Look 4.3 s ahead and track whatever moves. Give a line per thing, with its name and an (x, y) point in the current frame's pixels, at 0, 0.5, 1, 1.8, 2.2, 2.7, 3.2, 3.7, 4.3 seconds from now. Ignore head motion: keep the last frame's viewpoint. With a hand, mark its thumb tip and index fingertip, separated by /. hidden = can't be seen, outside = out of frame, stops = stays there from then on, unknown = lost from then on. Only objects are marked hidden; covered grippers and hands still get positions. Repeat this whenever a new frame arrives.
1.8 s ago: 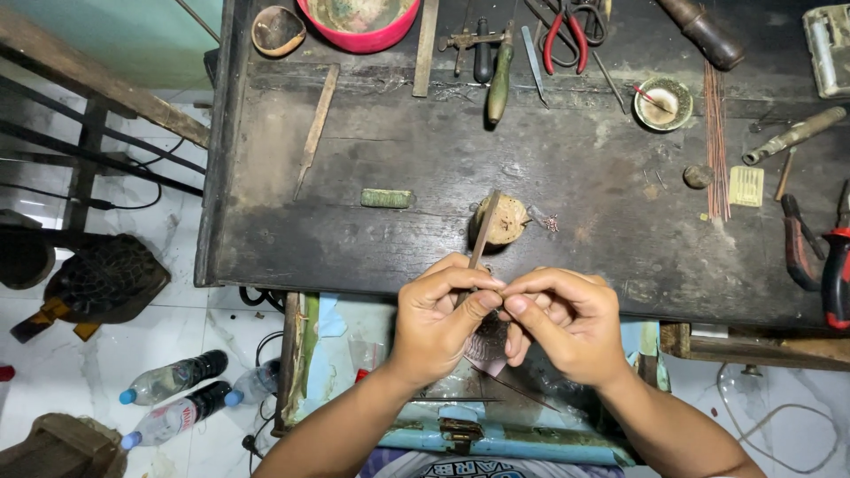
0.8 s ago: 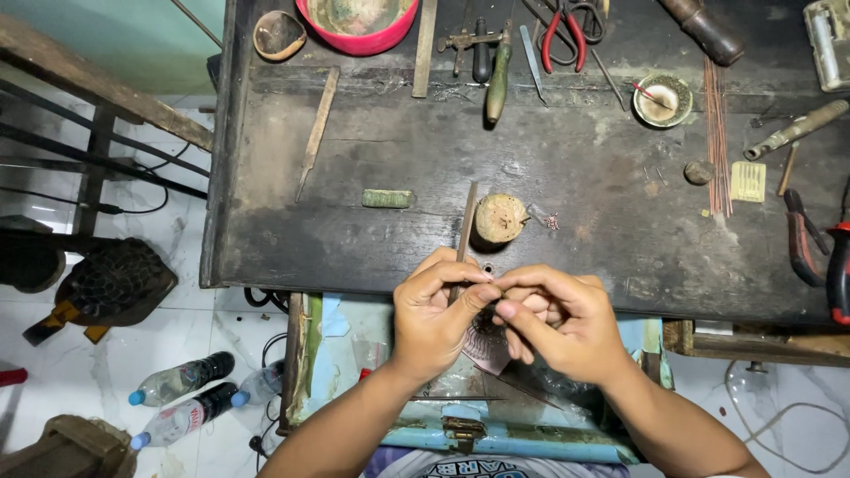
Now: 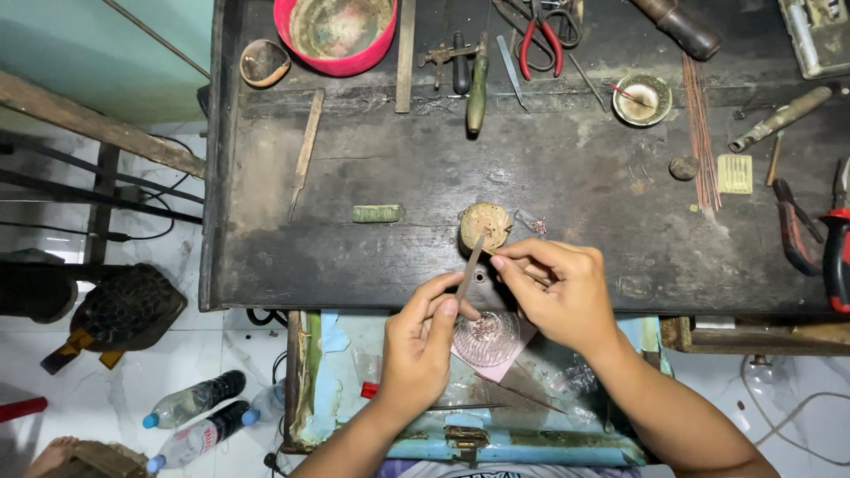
flat metal hand file: (469, 271) (459, 258) (482, 273) (458, 267) (443, 262) (442, 257) (448, 256) (454, 263) (469, 275)
tiny copper piece: hidden hidden hidden (541, 227) (483, 294) (473, 298) (475, 297) (490, 255) (488, 251)
left hand: (452, 303)/(463, 275) (475, 277)/(470, 240) (482, 321)/(487, 314) (473, 311)/(478, 296) (474, 305)/(471, 293) (465, 301)/(465, 297) (466, 296)/(469, 290) (436, 296)/(448, 261) (451, 305)/(464, 278)
right hand: (498, 260)/(497, 260) (497, 263)/(497, 260) (546, 242)/(541, 241) (552, 227)/(544, 220) (496, 296)/(488, 288) (484, 299)/(476, 295) (486, 297)/(482, 296) (500, 259)/(497, 250) (501, 255)/(493, 248)

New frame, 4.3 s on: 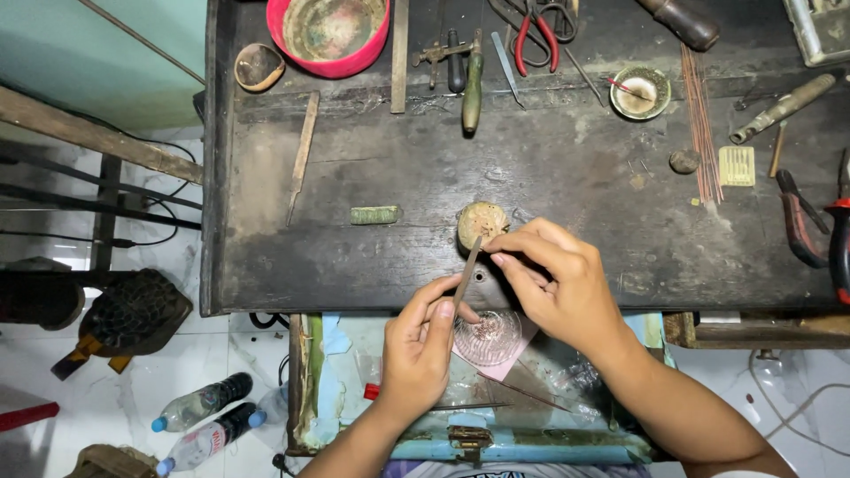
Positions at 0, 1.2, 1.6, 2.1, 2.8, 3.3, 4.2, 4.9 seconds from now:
flat metal hand file: (466, 275) (463, 254) (468, 266) (471, 252) (470, 247) (473, 247) (467, 246) (465, 235)
left hand: (449, 305)/(462, 278) (448, 288)/(459, 258) (452, 300)/(466, 274) (452, 284)/(469, 256) (453, 273)/(471, 248) (453, 280)/(471, 251) (459, 281)/(471, 252) (463, 268)/(468, 242)
right hand: (498, 254)/(490, 247) (497, 255)/(501, 252) (498, 254)/(502, 253) (498, 254)/(501, 256) (498, 253)/(498, 257) (499, 252)/(500, 258) (498, 253)/(499, 261) (501, 251)/(498, 265)

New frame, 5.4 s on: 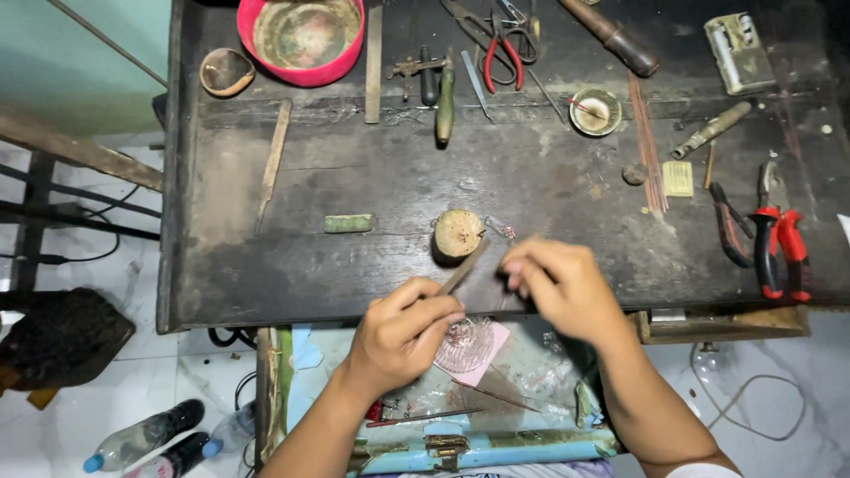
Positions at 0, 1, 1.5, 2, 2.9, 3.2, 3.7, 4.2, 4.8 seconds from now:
flat metal hand file: (456, 278) (458, 277) (431, 264) (422, 260) (423, 261) (439, 274) (443, 283) (452, 253) (453, 252)
tiny copper piece: hidden (517, 236) (460, 296) (455, 293) (458, 279) (462, 258) stops
left hand: (457, 313)/(461, 313) (455, 316)/(463, 302) (451, 298)/(453, 291) (438, 292)/(443, 290) (434, 285)/(444, 267) (423, 303)/(433, 272) (428, 314)/(439, 285) (440, 280)/(455, 256) (438, 271)/(456, 247)
right hand: (515, 264)/(502, 275) (530, 240)/(521, 237) (470, 291)/(462, 290) (465, 293)/(459, 290) (466, 280)/(464, 277) (472, 262)/(468, 256) stops

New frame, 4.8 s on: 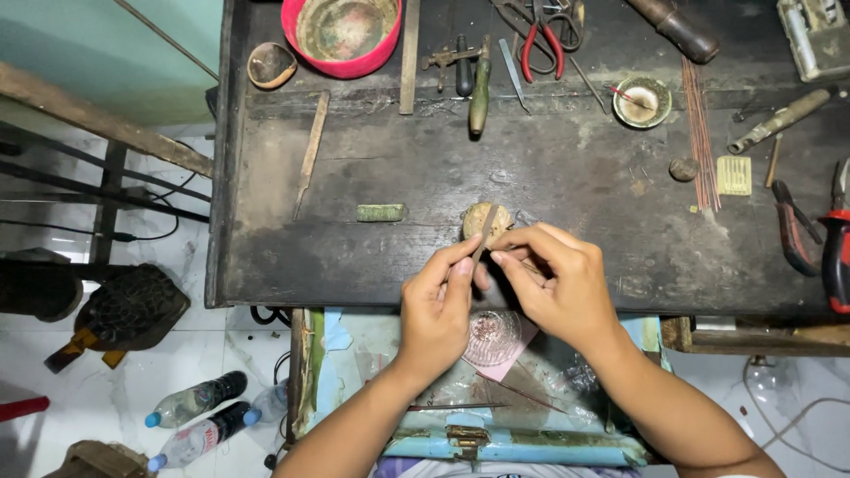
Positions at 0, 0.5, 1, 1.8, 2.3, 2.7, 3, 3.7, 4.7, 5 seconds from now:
flat metal hand file: (481, 244) (475, 263) (476, 246) (472, 249) (469, 260) (456, 250) (471, 249) (475, 239) (456, 243) (470, 262)
tiny copper piece: (489, 251) (492, 252) (491, 252) (489, 256) (488, 250) (492, 274) (496, 288) (498, 287) (497, 269) (497, 252)
left hand: (465, 262)/(484, 239) (459, 294)/(471, 268) (458, 281)/(472, 251) (450, 278)/(470, 254) (453, 287)/(468, 260) (475, 280)/(479, 254) (489, 295)/(494, 283) (490, 290)/(494, 279) (474, 275)/(482, 265) (454, 290)/(467, 266)
right hand: (501, 254)/(493, 249) (500, 254)/(505, 257) (503, 253)/(504, 254) (497, 253)/(501, 255) (496, 249)/(502, 259) (501, 269)/(501, 276) (504, 287)/(504, 295) (507, 292)/(500, 301) (506, 278)/(504, 272) (505, 259)/(503, 257)

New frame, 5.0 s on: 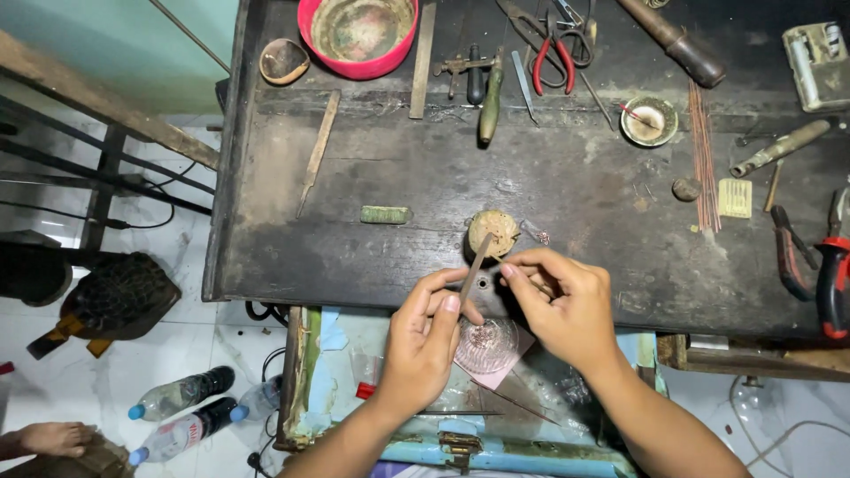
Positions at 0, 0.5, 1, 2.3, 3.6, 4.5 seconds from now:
flat metal hand file: (473, 271) (480, 269) (483, 278) (506, 289) (460, 259) (468, 261)
left hand: (456, 299)/(469, 275) (467, 296)/(478, 270) (470, 313)/(484, 290) (490, 329)/(500, 325) (480, 296)/(483, 284) (453, 288)/(462, 255)
right hand: (508, 270)/(506, 268) (505, 272)/(504, 273) (508, 272)/(499, 270) (543, 281)/(536, 298) (517, 289)/(508, 283) (510, 265)/(503, 258)

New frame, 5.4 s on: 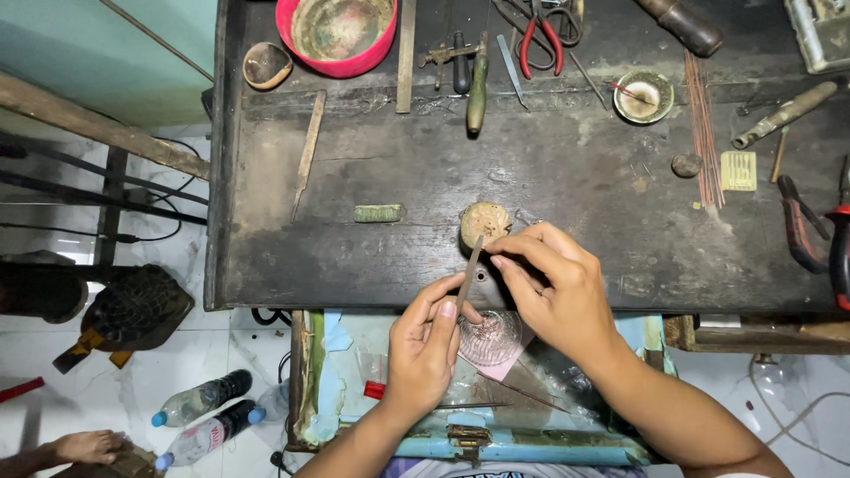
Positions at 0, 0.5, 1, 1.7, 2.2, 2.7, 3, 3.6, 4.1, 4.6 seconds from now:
flat metal hand file: (469, 274) (475, 252) (478, 243) (477, 244) (475, 245) (476, 247) (459, 248) (454, 261) (452, 246) (447, 243)
tiny copper piece: (486, 252) (486, 253) (486, 253) (488, 254) (487, 254) (488, 253) (490, 281) (485, 304) (482, 290) (480, 287)
left hand: (450, 306)/(463, 277) (463, 287)/(472, 257) (462, 269)/(479, 242) (466, 264)/(483, 238) (461, 273)/(478, 247) (461, 266)/(478, 240) (482, 284)/(477, 253) (477, 304)/(482, 297) (474, 290)/(475, 283) (474, 285)/(473, 276)
right hand: (499, 256)/(490, 246) (499, 255)/(488, 245) (500, 253)/(488, 250) (502, 253)/(494, 253) (499, 253)/(489, 250) (498, 254)/(492, 252) (494, 274)/(489, 276) (487, 300)/(486, 304) (484, 300)/(477, 299) (493, 292)/(483, 284)

